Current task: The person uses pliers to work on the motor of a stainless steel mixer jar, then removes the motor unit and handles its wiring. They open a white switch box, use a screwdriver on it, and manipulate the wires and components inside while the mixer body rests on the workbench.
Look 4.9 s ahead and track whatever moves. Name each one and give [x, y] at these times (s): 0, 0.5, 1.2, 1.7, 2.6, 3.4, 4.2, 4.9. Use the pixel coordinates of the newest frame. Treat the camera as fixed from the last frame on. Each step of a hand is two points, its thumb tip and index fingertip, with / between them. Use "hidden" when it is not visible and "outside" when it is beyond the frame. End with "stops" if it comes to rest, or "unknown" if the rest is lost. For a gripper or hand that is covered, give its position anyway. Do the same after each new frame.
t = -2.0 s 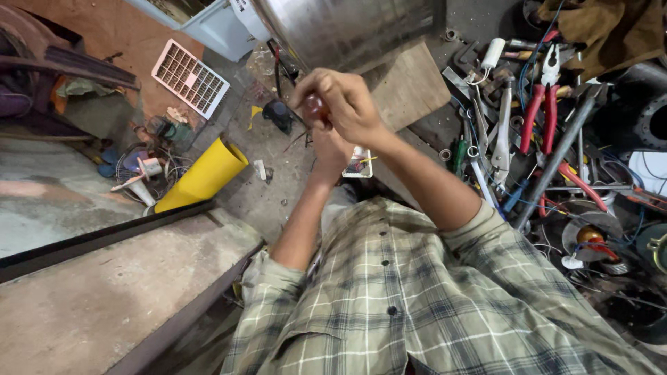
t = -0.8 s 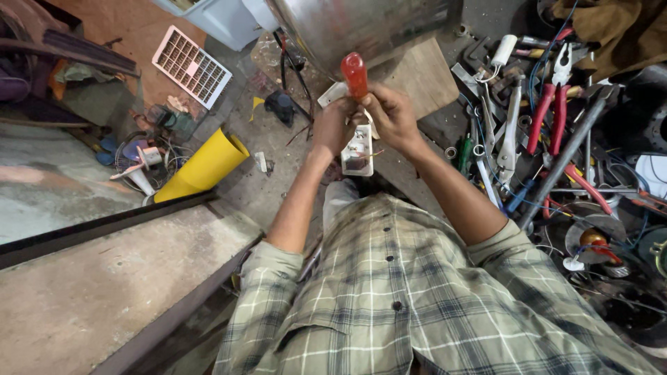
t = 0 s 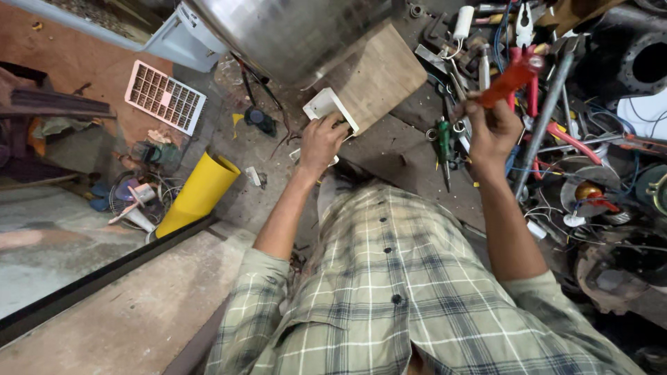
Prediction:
red-handled screwdriver: [490, 97] [473, 116] [447, 118] stops
white plastic switch box housing: [330, 111] [337, 124] [330, 131] [351, 115] [381, 135] [369, 153] [350, 149] [342, 142]
white switch faceplate with terminals: [325, 159] [339, 168] [324, 161] [336, 155] [373, 196] [351, 209] [345, 204] [334, 202]
thin red wire: [283, 133] [283, 133] [283, 133] [283, 133] hidden [279, 148] [269, 159] [271, 158]
left hand: [345, 134]/[346, 125] [350, 147]/[351, 140] [374, 179]/[370, 173] [368, 200]/[365, 193] [287, 138]/[274, 125] [311, 178]/[313, 171] [313, 165]/[306, 162] [314, 166]/[309, 162]
right hand: [474, 99]/[472, 96] [479, 127]/[483, 115] [351, 142]/[349, 123] [379, 124]/[378, 115] [391, 140]/[378, 137] [375, 175]/[372, 160] [362, 168]/[351, 168] [360, 160]/[349, 162]

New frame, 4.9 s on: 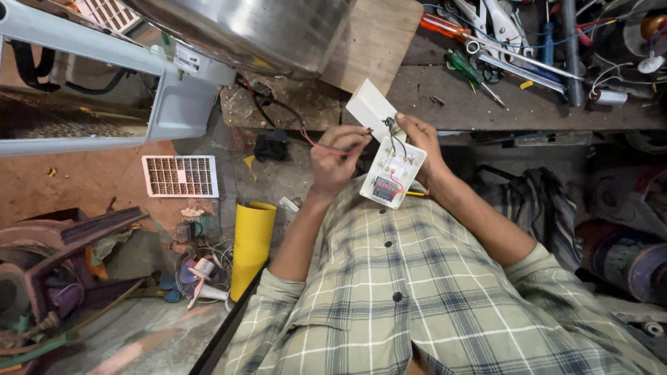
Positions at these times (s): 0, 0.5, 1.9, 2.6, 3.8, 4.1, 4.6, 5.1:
white plastic switch box housing: [374, 110] [374, 106] [387, 55] [384, 49] [388, 54] [394, 52] [394, 59] [392, 80]
white switch faceplate with terminals: [393, 173] [373, 155] [412, 91] [407, 114] stops
thin red wire: [328, 149] [325, 134] [351, 91] hidden [353, 61] [360, 66] [353, 78] hidden
left hand: [367, 140]/[361, 139] [362, 130]/[357, 122] [382, 88]/[377, 89] [391, 63]/[370, 72] [380, 52]/[366, 64] [383, 55]/[370, 67] [373, 71]/[367, 77] [377, 93]/[369, 93]
right hand: [401, 118]/[390, 126] [389, 121]/[396, 94] [406, 85]/[400, 78] [383, 73]/[377, 63] [394, 77]/[380, 64] [395, 80]/[384, 66] [396, 80]/[384, 69] [397, 102]/[389, 86]

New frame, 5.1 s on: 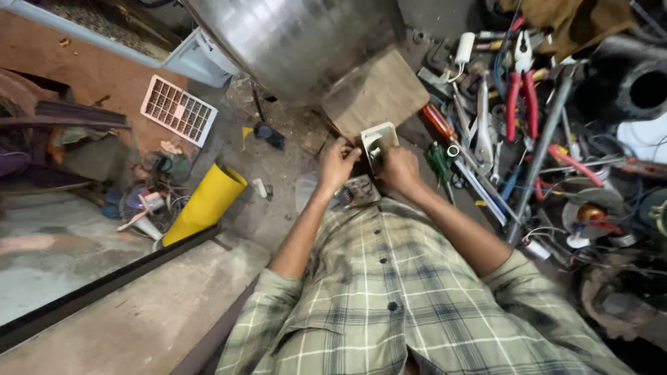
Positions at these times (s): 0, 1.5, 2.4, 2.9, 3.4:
white plastic switch box housing: [379, 143] [373, 146] [369, 146] [364, 153] [348, 142]
white switch faceplate with terminals: [356, 192] [365, 191] [370, 189] [365, 182] [334, 170]
left hand: [361, 147]/[356, 142] [363, 156]/[358, 145] [357, 154]/[341, 137] [354, 171]/[343, 141] [336, 144]/[311, 122]
right hand: [374, 162]/[375, 146] [362, 173]/[362, 158] [380, 176]/[375, 165] [365, 169]/[366, 163] [414, 160]/[411, 161]

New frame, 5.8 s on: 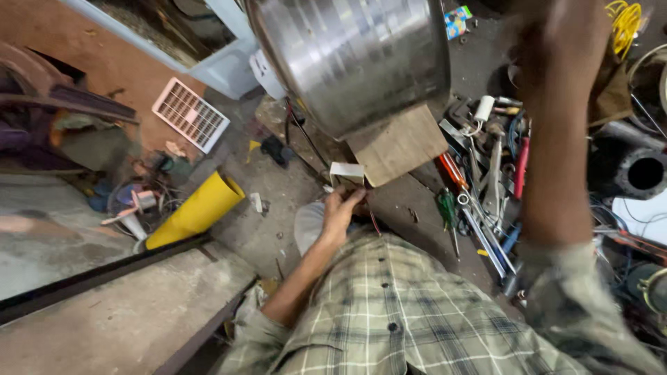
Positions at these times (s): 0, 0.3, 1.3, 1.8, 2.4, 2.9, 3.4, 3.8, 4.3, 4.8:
thin red wire: [372, 217] [377, 221] [372, 219] [370, 196] [369, 169] hidden hidden hidden hidden [336, 181]
left hand: [362, 190]/[364, 188] [367, 188]/[369, 189] [364, 184]/[365, 185] [359, 187]/[360, 189] [335, 192]/[337, 196] [337, 192]/[340, 198] [349, 211]/[348, 201] [350, 216]/[342, 209] [335, 189]/[336, 182] [333, 189]/[336, 182]

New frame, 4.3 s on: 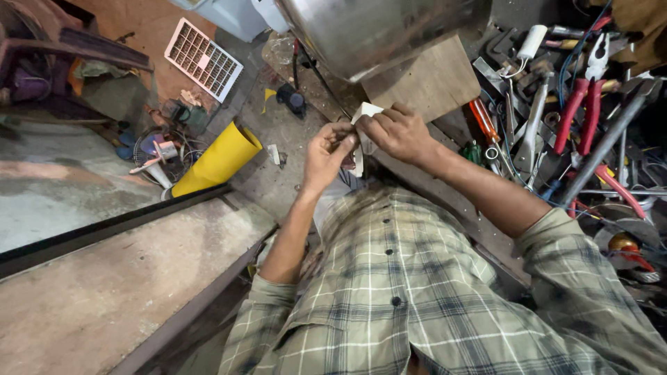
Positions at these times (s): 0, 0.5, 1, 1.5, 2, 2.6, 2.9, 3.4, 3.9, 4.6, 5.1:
white plastic switch box housing: [366, 117] [364, 122] [373, 116] [369, 125] [374, 118] [362, 121] [361, 125] [373, 122] [395, 83] [385, 95] [385, 95]
white switch faceplate with terminals: [357, 161] [352, 164] [354, 160] [356, 157] [351, 153] [355, 154] [351, 153] [361, 159] [422, 129] [424, 147] [424, 147]
thin red wire: hidden [350, 129] [356, 128] [363, 127] [380, 114] [367, 116] [377, 120] [389, 115] [406, 85] hidden hidden
left hand: [350, 138]/[351, 131] [347, 138]/[350, 130] [371, 129]/[372, 118] [346, 131]/[336, 133] [294, 124]/[296, 128] [330, 138]/[327, 138] [332, 142]/[325, 141] [349, 133]/[341, 130] [383, 114]/[376, 108] [419, 134]/[432, 114] [408, 128]/[410, 121]
right hand: [369, 134]/[366, 124] [363, 138]/[362, 128] [376, 129]/[380, 123] [379, 128]/[384, 124] [410, 113]/[416, 110] [407, 106]/[412, 104] [412, 116]/[418, 116] [429, 119]/[426, 123] [435, 102]/[434, 102] [436, 136]/[437, 127] [420, 127]/[424, 118]

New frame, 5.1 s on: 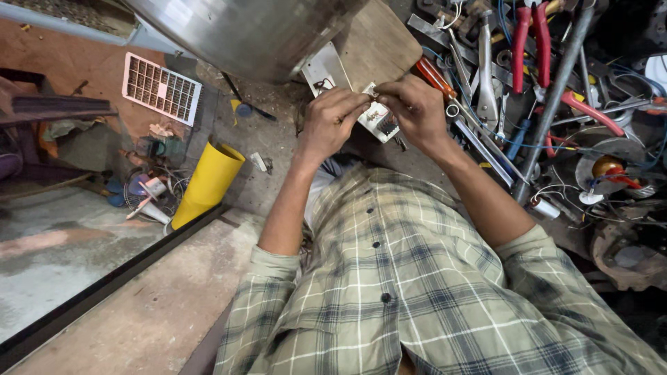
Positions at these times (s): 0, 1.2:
right hand: [379, 100]/[380, 90] [459, 122]/[464, 117]

